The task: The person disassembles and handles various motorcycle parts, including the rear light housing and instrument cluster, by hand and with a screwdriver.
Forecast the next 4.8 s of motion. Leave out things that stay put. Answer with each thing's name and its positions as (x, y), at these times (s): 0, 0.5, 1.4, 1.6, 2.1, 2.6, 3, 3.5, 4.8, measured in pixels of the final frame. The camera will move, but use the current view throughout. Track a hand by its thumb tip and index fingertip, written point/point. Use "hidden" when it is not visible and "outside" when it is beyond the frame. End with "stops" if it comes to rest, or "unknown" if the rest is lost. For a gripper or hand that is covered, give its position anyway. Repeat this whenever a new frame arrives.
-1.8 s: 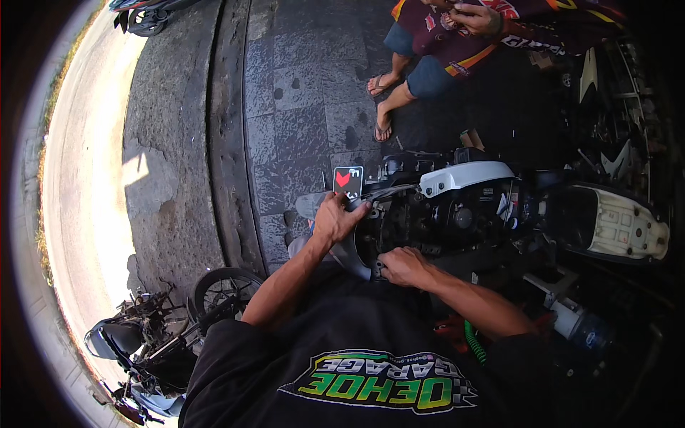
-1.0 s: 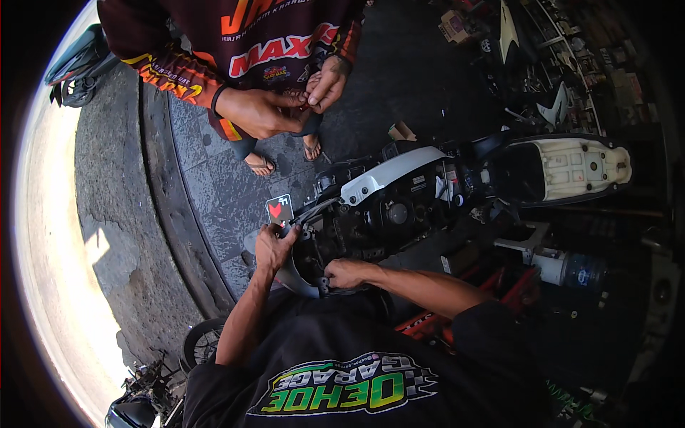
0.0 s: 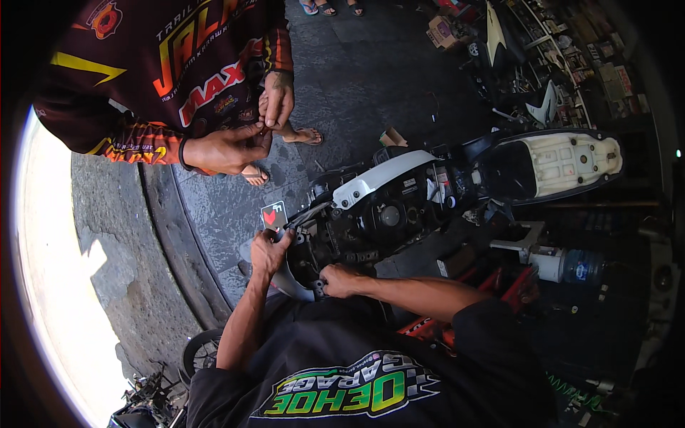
gray tail light housing: (293, 265) (291, 264) (292, 268) (291, 269) (282, 255) stops
small round bulb socket: hidden hidden (340, 271) (337, 265) (337, 265) (336, 261) (341, 256) (347, 257) (336, 263)
left hand: (291, 232)/(274, 235) (293, 232)/(274, 233) (295, 233)/(278, 231) (295, 236)/(279, 230) (327, 272)/(328, 259) (242, 225)/(256, 232) (222, 239)/(233, 231) (172, 296)/(183, 293) (314, 254)/(314, 252)
right hand: (326, 288)/(327, 285) (327, 288)/(330, 284) (340, 277)/(339, 270) (342, 269)/(338, 269) (340, 270)/(337, 267) (341, 266)/(338, 265) (346, 261)/(344, 261) (348, 262)/(346, 260) (339, 268)/(334, 264)

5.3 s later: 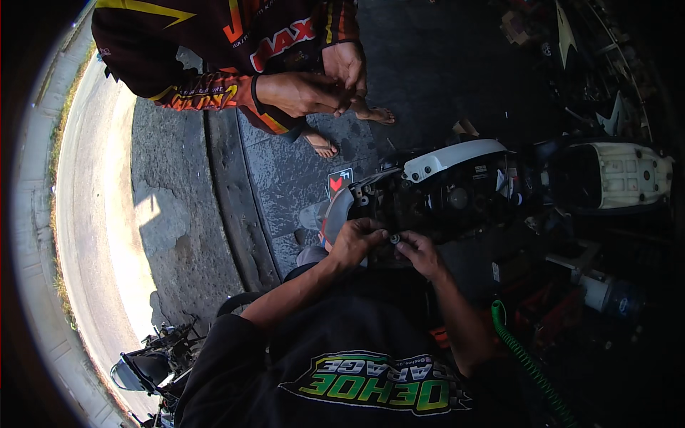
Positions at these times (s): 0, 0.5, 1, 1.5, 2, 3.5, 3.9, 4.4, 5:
small round bulb socket: (394, 238) (393, 239) (392, 241) (394, 237) (376, 189) (386, 197) (389, 202) (389, 201) hidden
left hand: (385, 233)/(386, 231) (388, 235)/(387, 233) (386, 240)/(387, 237) (385, 238)/(386, 226) (393, 246)/(395, 237) stops
right hand: (398, 244)/(393, 239) (397, 245)/(393, 240) (395, 246)/(393, 243) (398, 240)/(392, 238) (371, 193)/(378, 187) (393, 197)/(387, 189) stops

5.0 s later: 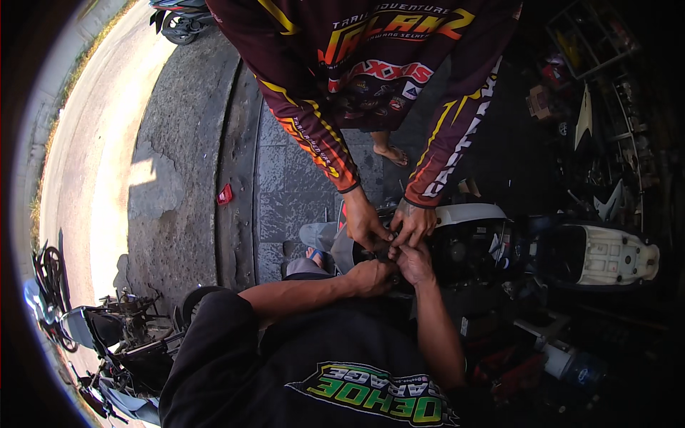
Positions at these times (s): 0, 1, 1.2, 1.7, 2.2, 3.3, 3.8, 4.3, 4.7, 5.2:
left hand: (392, 282)/(390, 276) (391, 281)/(390, 275) (389, 282)/(389, 276) (391, 250)/(382, 246) (379, 240)/(375, 242) (379, 240)/(385, 247) (385, 253)/(386, 246) stops
right hand: (400, 239)/(397, 227) (400, 243)/(396, 231) (402, 242)/(397, 230) (400, 249)/(395, 242) (390, 246)/(386, 239) (401, 248)/(395, 240) (404, 247)/(397, 241) (404, 250)/(398, 243) (402, 245)/(396, 239) (390, 248)/(387, 248)

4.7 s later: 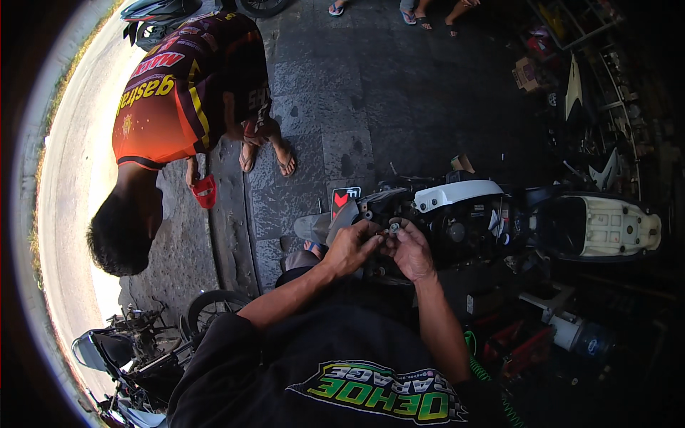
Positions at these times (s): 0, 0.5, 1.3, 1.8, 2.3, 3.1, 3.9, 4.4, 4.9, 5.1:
gray tail light housing: (346, 223) (346, 223) (346, 223) (346, 223) (346, 223) (346, 223) (355, 239) (360, 242) (361, 258) (363, 263)
small round bulb socket: (394, 228) (393, 232) (392, 231) (391, 231) (389, 233) (390, 235) (392, 219) (399, 214) (382, 220) (387, 223)
left hand: (380, 239)/(377, 232) (381, 241)/(379, 233) (378, 234)/(378, 226) (374, 225)/(381, 243) (379, 234)/(373, 243) (382, 239)/(377, 238) (361, 236)/(339, 206) (367, 231)/(341, 212) (361, 247)/(346, 218) (353, 249)/(350, 222)
right hand: (400, 230)/(393, 224) (388, 234)/(385, 235) (398, 234)/(392, 227) (397, 234)/(390, 228) (397, 234)/(389, 228) (391, 237)/(385, 232) (390, 224)/(393, 215) (398, 220)/(403, 209) (380, 225)/(382, 214) (384, 227)/(386, 220)

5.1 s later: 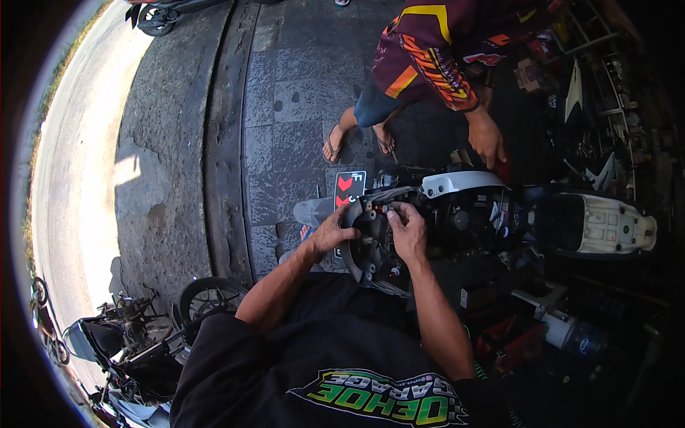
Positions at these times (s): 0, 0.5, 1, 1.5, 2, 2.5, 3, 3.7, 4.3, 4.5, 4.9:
gray tail light housing: (367, 248) (373, 254) (376, 254) (377, 253) (380, 257) (384, 259) (388, 261) (385, 263) (392, 263) (396, 266) (402, 263)
left hand: (356, 234)/(353, 207) (357, 239)/(367, 216) (362, 243)/(368, 215) (363, 243)/(369, 212) (364, 244)/(371, 211) (365, 246)/(371, 211) (369, 251)/(376, 212) (367, 253)/(371, 214) (374, 253)/(381, 215) (376, 255)/(386, 216) (379, 259)/(384, 219)
right hand: (389, 211)/(391, 205) (386, 219)/(386, 211) (384, 226)/(384, 214) (386, 226)/(386, 213) (386, 229)/(389, 218) (390, 234)/(391, 224) (399, 238)/(402, 227) (396, 240)/(399, 226) (403, 238)/(405, 225) (410, 242)/(414, 232) (416, 245)/(422, 233)

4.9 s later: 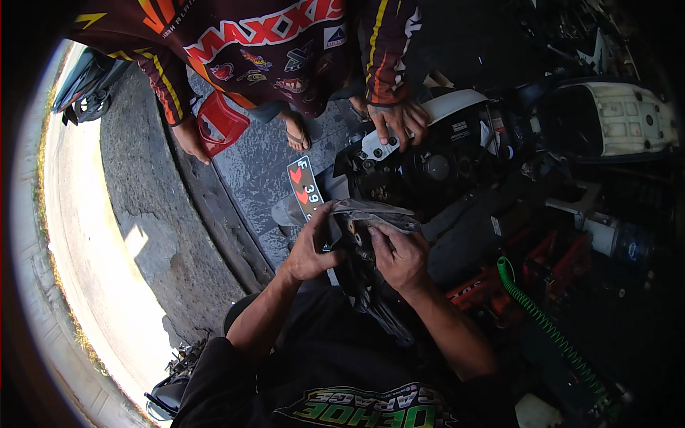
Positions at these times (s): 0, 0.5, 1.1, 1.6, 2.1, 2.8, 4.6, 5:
gray tail light housing: (359, 262) (359, 265) (357, 262) (366, 253) (353, 244) (356, 247) (416, 248) (424, 245)
left hand: (344, 256)/(341, 204) (342, 256)/(338, 206) (341, 255)/(336, 200) (346, 254)/(333, 201) (327, 239)/(323, 196) (339, 256)/(315, 203) (399, 266)/(352, 224) (403, 266)/(358, 223)
right hand: (376, 230)/(374, 216) (369, 233)/(372, 222) (364, 233)/(362, 215) (370, 226)/(372, 216) (398, 264)/(402, 261) (392, 276)/(390, 263) (444, 274)/(435, 260) (443, 270)/(433, 259)

